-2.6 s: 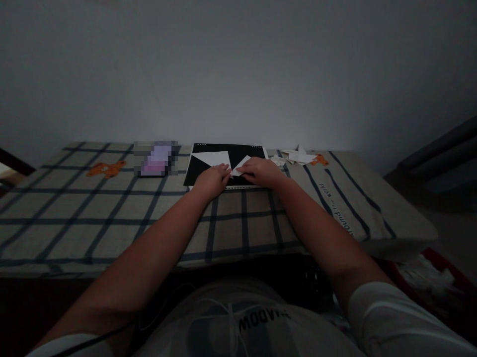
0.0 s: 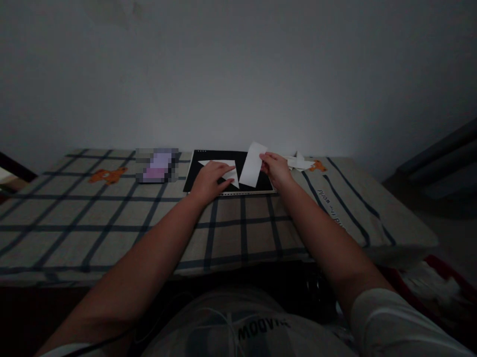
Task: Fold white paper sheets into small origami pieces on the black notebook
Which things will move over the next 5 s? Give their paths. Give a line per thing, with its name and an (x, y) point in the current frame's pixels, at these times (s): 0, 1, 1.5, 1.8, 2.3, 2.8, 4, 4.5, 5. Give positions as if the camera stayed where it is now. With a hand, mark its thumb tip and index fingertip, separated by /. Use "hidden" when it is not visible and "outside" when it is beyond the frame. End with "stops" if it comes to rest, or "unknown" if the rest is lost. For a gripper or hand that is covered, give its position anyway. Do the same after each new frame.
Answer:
small white paper strip: (253, 165) (236, 171) (234, 177) (235, 181) (235, 182) (235, 175) (232, 169) (234, 168) (236, 167)
left hand: (231, 178)/(234, 168) (230, 173)/(231, 172) (228, 173)/(225, 161) (231, 175)/(226, 159) (232, 176)/(227, 159) (235, 180)/(232, 171) (225, 165)/(222, 168) (229, 170)/(223, 170) (232, 179)/(229, 168)
right hand: (260, 154)/(261, 156) (240, 170)/(243, 168) (239, 168)/(238, 171) (237, 175)/(237, 172) (236, 177)/(239, 175) (239, 169)/(242, 169) (240, 171)/(243, 170) (241, 168)/(244, 167) (243, 167)/(246, 166)

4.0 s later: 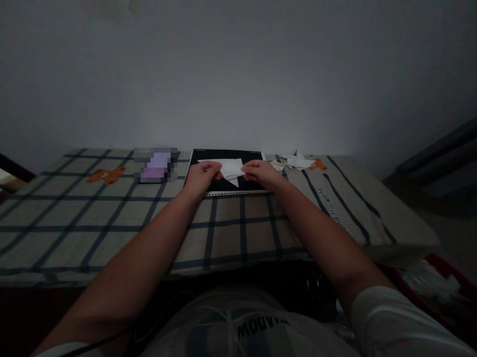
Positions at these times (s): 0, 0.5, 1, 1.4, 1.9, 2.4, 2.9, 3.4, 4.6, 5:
small white paper strip: (232, 169) (233, 167) (235, 166) (237, 167) (238, 173) (233, 178) (232, 179) (231, 177) stops
left hand: (225, 164)/(222, 167) (229, 169)/(223, 169) (231, 178)/(228, 167) (228, 177)/(226, 158) (231, 178)/(230, 176) (232, 174)/(226, 171) (231, 173)/(225, 169) (231, 171)/(227, 164) (232, 172)/(227, 172) (232, 170)/(227, 171)
right hand: (239, 170)/(242, 169) (240, 167)/(244, 167) (242, 166)/(245, 165) (244, 166)/(247, 165) (243, 169)/(244, 169) (234, 177)/(236, 176) (232, 176)/(236, 180) (233, 177)/(236, 180) (234, 175)/(236, 176) (235, 175)/(236, 176)

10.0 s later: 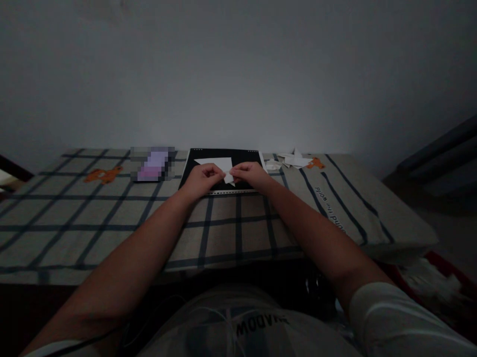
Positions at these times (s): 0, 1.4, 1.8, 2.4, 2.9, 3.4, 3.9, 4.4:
small white paper strip: (228, 178) (229, 176) (230, 176) (230, 173) (272, 165) hidden hidden hidden
large white folded paper sheet: (221, 164) (221, 164) (221, 164) (221, 164) (221, 164) (225, 167) (230, 172) (233, 173)
left hand: (227, 175)/(223, 179) (227, 171)/(225, 173) (229, 174)/(225, 175) (229, 170)/(226, 166) (228, 178)/(229, 178) (229, 185)/(232, 181) (234, 190)/(234, 180) (231, 187)/(233, 182)
right hand: (228, 174)/(230, 175) (227, 177)/(230, 176) (230, 175)/(230, 175) (234, 172)/(232, 174) (274, 165)/(273, 166) (251, 167)/(250, 167) (240, 180)/(235, 176) (239, 186)/(235, 178)

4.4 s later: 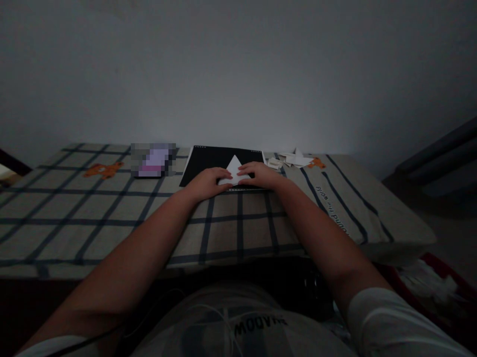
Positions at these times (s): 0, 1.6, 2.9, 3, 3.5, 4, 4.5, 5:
large white folded paper sheet: (234, 172) (225, 155) (224, 156) (225, 159) (234, 169) (233, 168) (231, 167) (229, 166)
left hand: (232, 185)/(234, 180) (208, 160)/(207, 160) (216, 159)/(213, 155) (216, 160)/(214, 154) (225, 168)/(223, 160) (220, 162)/(223, 161) (219, 161)/(220, 158) (219, 158)/(218, 157)
right hand: (240, 184)/(236, 177) (241, 171)/(242, 174) (236, 161)/(239, 171) (241, 155)/(243, 167) (236, 163)/(241, 169) (238, 167)/(239, 171) (238, 162)/(243, 169) (239, 159)/(242, 163)

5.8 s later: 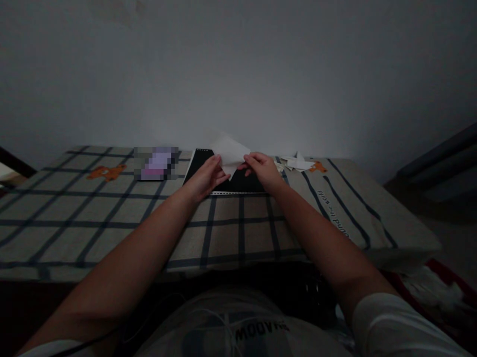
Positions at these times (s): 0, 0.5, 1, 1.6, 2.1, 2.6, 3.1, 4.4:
large white folded paper sheet: (229, 154) (221, 149) (219, 156) (228, 172) (232, 176) stops
left hand: (222, 156)/(226, 157) (225, 158)/(228, 159) (219, 158)/(218, 156) (230, 173)/(228, 166) (236, 174)/(231, 167) (227, 163)/(222, 170) (227, 164)/(226, 169) (226, 165)/(218, 173)
right hand: (240, 153)/(243, 162) (243, 157)/(246, 163) (232, 174)/(236, 178) (235, 163)/(242, 174) (232, 175)/(236, 179) stops

